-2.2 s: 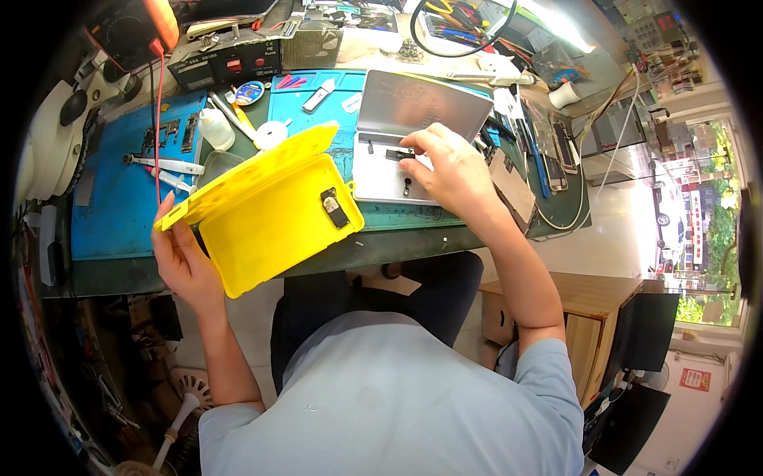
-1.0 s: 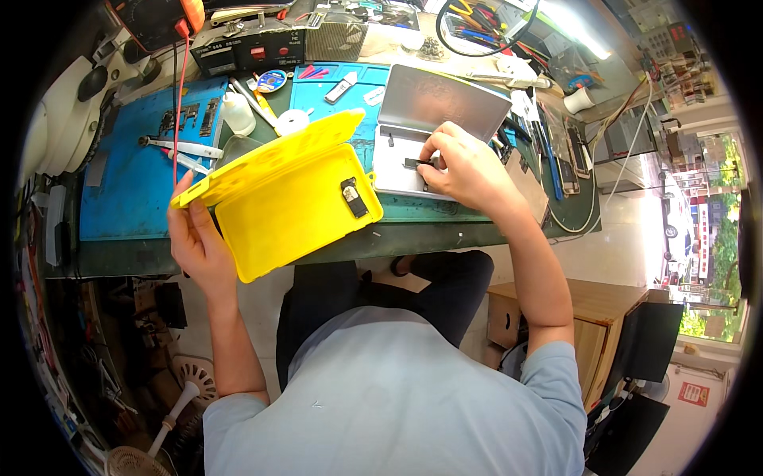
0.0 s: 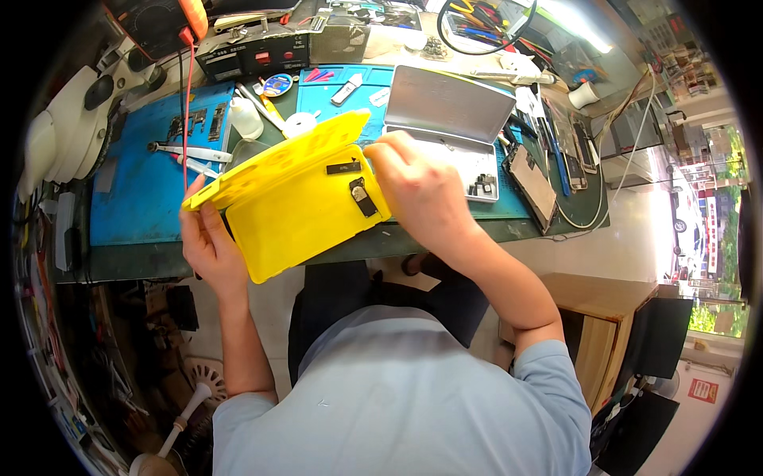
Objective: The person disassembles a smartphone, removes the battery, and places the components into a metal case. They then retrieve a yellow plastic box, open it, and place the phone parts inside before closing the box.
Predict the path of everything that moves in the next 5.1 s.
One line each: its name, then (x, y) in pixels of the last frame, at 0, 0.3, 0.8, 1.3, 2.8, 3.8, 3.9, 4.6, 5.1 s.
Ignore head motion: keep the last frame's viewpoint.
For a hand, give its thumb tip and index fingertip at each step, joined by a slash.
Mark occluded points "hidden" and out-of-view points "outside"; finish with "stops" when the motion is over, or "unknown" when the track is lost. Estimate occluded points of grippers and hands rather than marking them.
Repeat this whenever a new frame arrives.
phone camera module: (486, 183) (486, 183) (486, 183) (481, 183) (363, 178) stops
small flex cable part with round end: (433, 181) (433, 181) (433, 181) (433, 181) (433, 181) hidden hidden (435, 184) (415, 175)
right hand: (386, 165)/(381, 157) (391, 170)/(395, 162) (352, 172)/(368, 165) (480, 189)/(479, 177) (492, 176)/(492, 165) (380, 211)/(380, 202) (390, 199)/(391, 190) (444, 185)/(441, 177) (425, 179)/(427, 172)

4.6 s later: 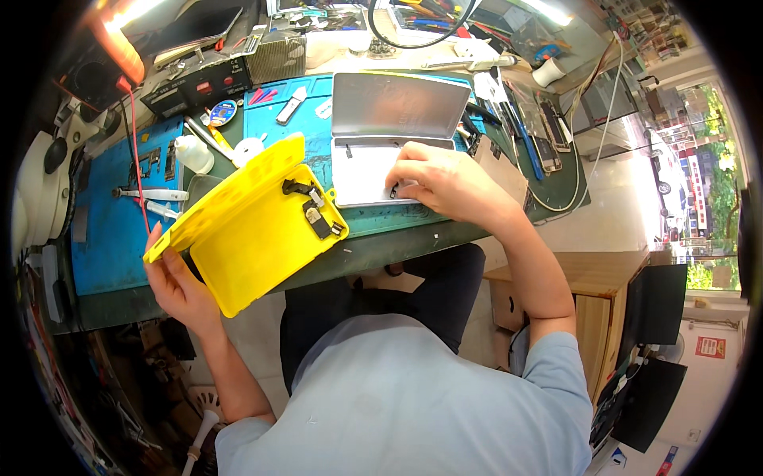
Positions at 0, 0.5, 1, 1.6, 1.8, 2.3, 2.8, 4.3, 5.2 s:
small flex cable part with round end: (395, 189) (369, 184) (324, 210) stops
tiny black bracket: (348, 151) (348, 151) (348, 151) (347, 152) (339, 161) (302, 178) stops
right hand: (404, 190)/(400, 182) (380, 189)/(381, 181) (369, 158)/(378, 151) (352, 155)/(359, 153) (351, 167)/(354, 167) (364, 156)/(366, 149) (361, 157)/(368, 156) (411, 153)/(419, 156) (445, 145)/(450, 129)

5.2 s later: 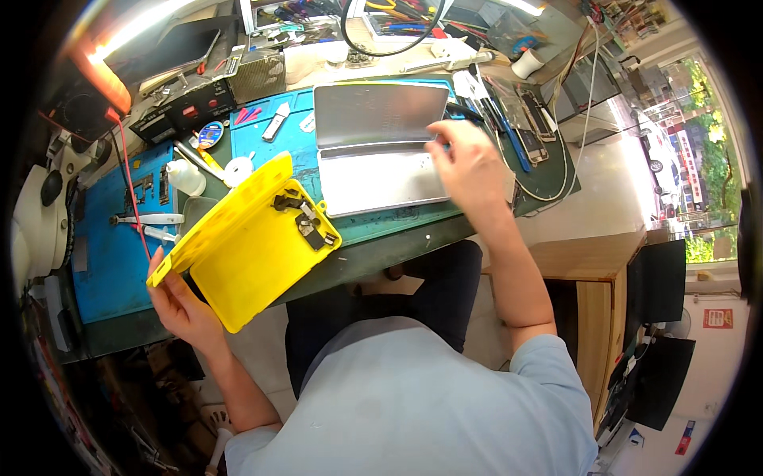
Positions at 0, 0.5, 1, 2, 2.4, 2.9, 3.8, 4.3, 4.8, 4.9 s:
yellow plastic box: (248, 243) (246, 241) (244, 240) (247, 240) (230, 250) (210, 248) (211, 230) stops
hinged metal case with printed lid: (381, 148) (386, 149) (406, 163) (349, 203) (287, 270) (247, 342) (250, 313) stops
left hand: (165, 273)/(159, 251) (164, 273)/(159, 249) (163, 272)/(157, 248) (173, 269)/(168, 251) (169, 265)/(162, 244) (157, 256)/(153, 235) (152, 249)/(150, 227) stops
right hand: (429, 147)/(433, 131) (434, 134)/(448, 120) (451, 144)/(446, 141) (437, 162)/(442, 155) (403, 214)/(394, 198) (340, 253)/(309, 252) (317, 248)/(280, 249) (327, 258)/(296, 247) (322, 265)/(290, 255) (322, 263)/(292, 254)

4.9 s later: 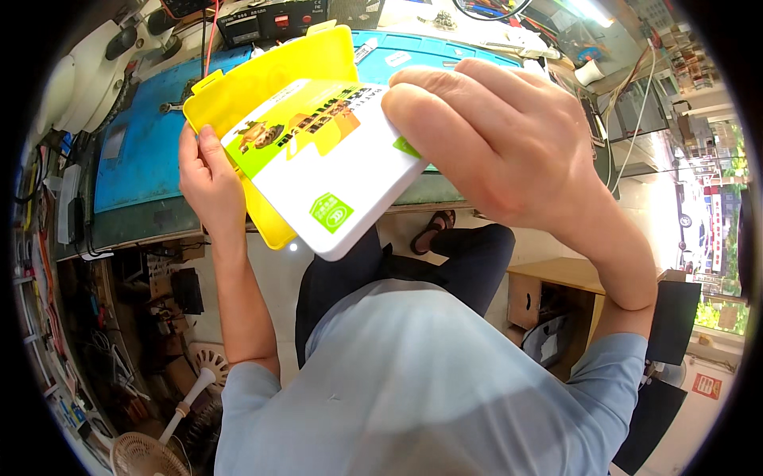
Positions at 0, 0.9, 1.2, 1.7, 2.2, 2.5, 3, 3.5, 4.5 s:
yellow plastic box: (274, 129) (271, 71) (272, 120) (271, 113) (272, 71) (274, 119) (275, 120) (280, 65) (273, 118)
hinged metal case with printed lid: (331, 159) (336, 189) (330, 163) (330, 169) (333, 181) (330, 164) (321, 162) (302, 189) (307, 161)
right hand: (418, 137)/(406, 104) (437, 153)/(432, 110) (417, 145)/(406, 110) (422, 149)/(412, 112) (430, 146)/(415, 104) (419, 153)/(406, 112) (417, 153)/(400, 109) (410, 162)/(399, 122) (403, 161)/(391, 116)

